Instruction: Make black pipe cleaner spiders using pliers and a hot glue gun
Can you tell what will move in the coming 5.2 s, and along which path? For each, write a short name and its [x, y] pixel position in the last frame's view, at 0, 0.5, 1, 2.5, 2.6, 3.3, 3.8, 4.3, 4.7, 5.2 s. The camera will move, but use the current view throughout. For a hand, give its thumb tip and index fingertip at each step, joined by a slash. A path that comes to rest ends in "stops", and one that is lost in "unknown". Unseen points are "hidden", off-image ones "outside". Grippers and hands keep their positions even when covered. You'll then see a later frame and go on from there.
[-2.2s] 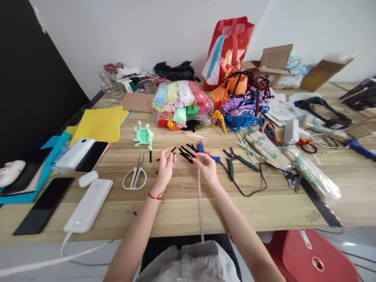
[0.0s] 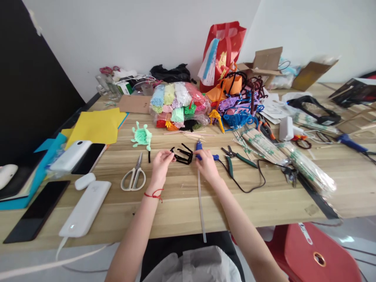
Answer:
blue hot glue gun: [200, 150] [206, 148] [204, 151] [199, 156] stops
right hand: [198, 161]/[193, 155] [208, 155]/[209, 142] [203, 150]/[200, 148] [199, 153]/[193, 151] [200, 153]/[193, 150] [199, 154]/[193, 150] [199, 154]/[193, 150] [198, 156]/[192, 152] stops

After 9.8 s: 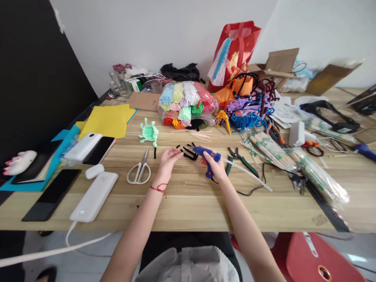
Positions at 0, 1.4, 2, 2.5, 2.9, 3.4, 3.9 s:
blue hot glue gun: [206, 154] [218, 156] stops
short black pipe cleaner piece: [183, 152] [186, 156] [188, 159] hidden hidden hidden hidden
left hand: [183, 154]/[176, 151] [185, 156]/[177, 152] [188, 159]/[181, 155] [187, 160]/[182, 156] stops
right hand: [204, 153]/[201, 147] [192, 158]/[194, 154] [193, 158]/[193, 155] stops

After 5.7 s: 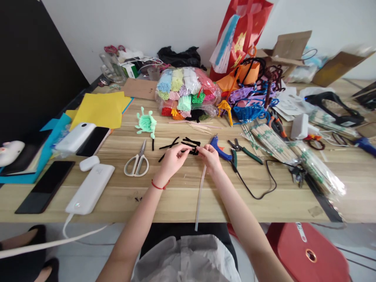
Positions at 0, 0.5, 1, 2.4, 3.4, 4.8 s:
black pipe cleaner spider: [190, 146] [190, 146] [190, 146] [189, 147] [195, 142] [195, 139]
left hand: [189, 152]/[192, 150] [189, 156]/[193, 153] [190, 154]/[193, 153] [193, 155]/[190, 154] [175, 141]/[173, 141] [159, 135]/[159, 139]

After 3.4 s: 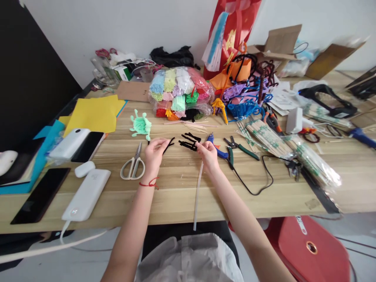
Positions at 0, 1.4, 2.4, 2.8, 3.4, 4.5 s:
left hand: [169, 142]/[168, 142] [153, 137]/[153, 141] [176, 146]/[174, 145] [172, 144]/[174, 143] [187, 154]/[185, 155] [149, 137]/[150, 137]
right hand: [197, 144]/[207, 150] [197, 145]/[202, 144] [195, 147]/[199, 143] [194, 147]/[198, 144] [190, 149]/[196, 146] [192, 149]/[197, 144]

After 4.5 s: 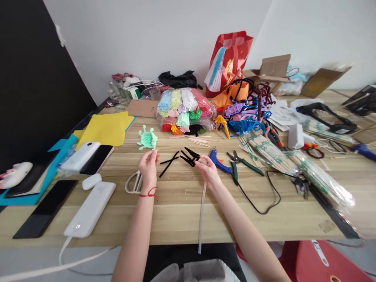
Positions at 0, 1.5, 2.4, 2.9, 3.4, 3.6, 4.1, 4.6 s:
black pipe cleaner spider: [190, 157] [186, 159] [185, 159] [185, 163] stops
left hand: [156, 151]/[157, 151] [174, 157]/[170, 156] [170, 154]/[171, 157] stops

